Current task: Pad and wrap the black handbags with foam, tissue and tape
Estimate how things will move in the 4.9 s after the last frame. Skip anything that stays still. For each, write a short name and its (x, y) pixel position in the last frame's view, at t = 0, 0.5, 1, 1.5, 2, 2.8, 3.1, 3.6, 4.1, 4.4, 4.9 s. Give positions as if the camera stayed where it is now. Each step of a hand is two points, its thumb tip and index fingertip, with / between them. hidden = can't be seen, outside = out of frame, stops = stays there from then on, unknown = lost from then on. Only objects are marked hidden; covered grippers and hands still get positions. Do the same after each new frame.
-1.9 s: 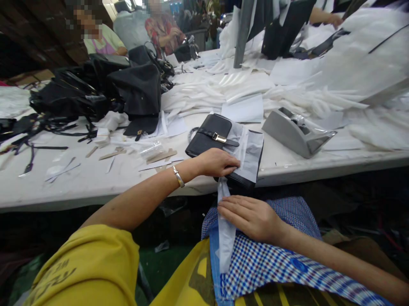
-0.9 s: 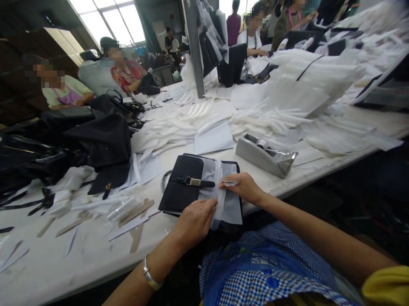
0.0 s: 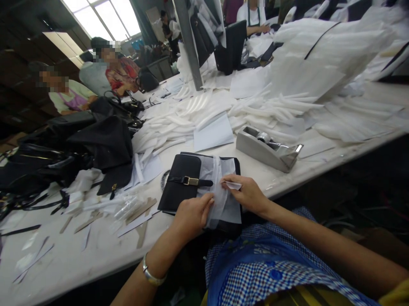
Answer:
white tissue paper strip: (220, 192) (222, 194) (221, 192) (219, 186) (219, 186) (220, 185) (220, 185) (221, 186) (218, 185) stops
left hand: (211, 203)/(214, 199) (212, 208)/(216, 209) (209, 208)/(217, 206) (213, 203)/(211, 185) (213, 203)/(211, 184) (213, 203)/(210, 184) (213, 203)/(210, 184) (212, 203)/(210, 184) (214, 205)/(210, 185) (215, 207)/(212, 187) (211, 204)/(209, 183)
right hand: (225, 186)/(220, 185) (227, 190)/(224, 179) (224, 182)/(221, 175) (220, 178)/(218, 167) (220, 182)/(218, 182) (226, 192)/(222, 170) (226, 192)/(223, 174) (223, 191)/(223, 175) (222, 178)/(219, 179) (217, 178)/(217, 176) (217, 179)/(217, 176)

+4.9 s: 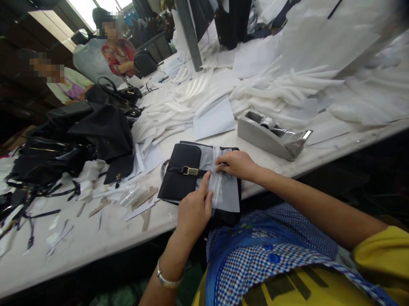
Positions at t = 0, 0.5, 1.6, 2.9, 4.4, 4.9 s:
white tissue paper strip: (217, 174) (216, 173) (215, 165) (215, 165) (218, 168) (218, 163)
piece of clear tape: hidden hidden hidden (311, 134) (215, 161) hidden
left hand: (209, 193)/(207, 173) (210, 191)/(204, 171) (214, 192)/(227, 178) stops
right hand: (216, 168)/(216, 165) (215, 168)/(222, 165) (217, 150)/(216, 147) (319, 128)/(315, 140) (213, 166)/(217, 153) (215, 162)/(204, 138)

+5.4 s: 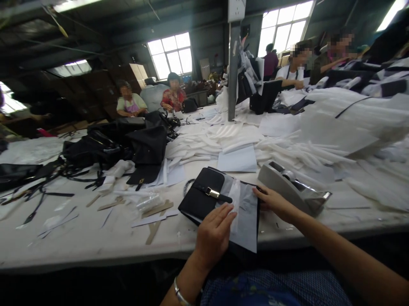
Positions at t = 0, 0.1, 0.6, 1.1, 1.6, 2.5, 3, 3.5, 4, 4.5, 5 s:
black handbag with gold buckle: (220, 207) (220, 206) (223, 197) (224, 224) (228, 229) (228, 212) (225, 209) (226, 212) (229, 218) (233, 224) (232, 221)
white tissue paper strip: (234, 202) (232, 204) (225, 195) hidden hidden hidden hidden hidden hidden hidden hidden
left hand: (226, 223)/(237, 213) (217, 219)/(214, 201) (213, 215)/(200, 196) (221, 253)/(230, 253) (200, 245)/(189, 233) (203, 231)/(192, 215) (202, 220)/(192, 216) (196, 215)/(193, 211) (199, 221)/(194, 215) (208, 191)/(199, 174) (208, 186)/(204, 167)
right hand: (251, 188)/(248, 188) (252, 188)/(245, 196) (244, 184)/(240, 186) (228, 244)/(210, 233) (253, 216)/(259, 193) (261, 227)/(259, 206) (251, 210)/(252, 202) (252, 208)/(253, 199) (256, 210)/(258, 202) (259, 215)/(260, 203) (259, 216)/(259, 205)

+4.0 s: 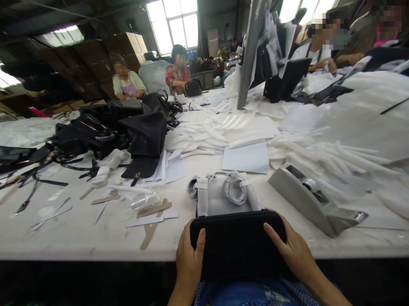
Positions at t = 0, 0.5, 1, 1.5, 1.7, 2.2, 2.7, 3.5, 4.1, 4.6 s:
left hand: (199, 231)/(194, 221) (212, 197)/(201, 176) (212, 194)/(209, 170) (213, 195)/(212, 180) (205, 193)/(210, 193) (211, 187)/(214, 185) unknown
right hand: (267, 225)/(268, 212) (272, 232)/(272, 215) (270, 233)/(270, 217) (270, 234)/(271, 217) (270, 236)/(271, 218) (269, 235)/(270, 217) (269, 235)/(270, 217) (269, 236)/(271, 218) (278, 236)/(273, 214) (241, 200)/(231, 189)

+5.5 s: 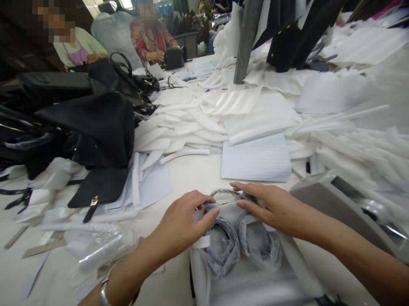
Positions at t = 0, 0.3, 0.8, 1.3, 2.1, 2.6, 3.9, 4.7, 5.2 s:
black handbag with gold buckle: (246, 268) (245, 269) (257, 294) (257, 294) (260, 302) (253, 287) (252, 291) (247, 204) (254, 230)
left hand: (218, 211)/(219, 204) (219, 214)/(217, 211) (216, 247)/(222, 215) outside/(217, 288) outside/(187, 285) outside/(179, 276) outside (233, 194)/(216, 198) unknown
right hand: (238, 203)/(229, 187) (238, 201)/(232, 195) (265, 243)/(246, 211) outside/(367, 284) outside/(309, 274) (310, 288)/(300, 268) (321, 295)/(303, 241) unknown

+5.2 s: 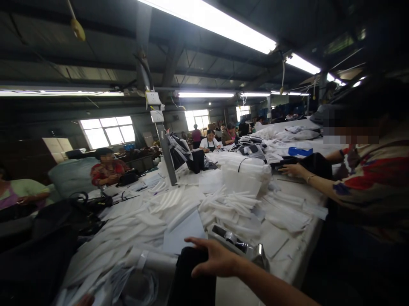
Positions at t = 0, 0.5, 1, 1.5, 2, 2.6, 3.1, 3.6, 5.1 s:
black handbag with gold buckle: (160, 281) outside (168, 288) (197, 291) outside outside outside outside outside
white foam tube: hidden hidden (248, 198) (234, 199) (212, 282) (204, 262) (186, 254) (178, 249) (166, 259)
right hand: (193, 282)/(186, 239) (191, 244)/(185, 231) (238, 199)/(238, 195) (235, 201)/(233, 198) (209, 286)/(202, 290) (183, 277)/(187, 294) (199, 256)/(190, 249) (188, 253)/(175, 251) (193, 246)/(185, 245)

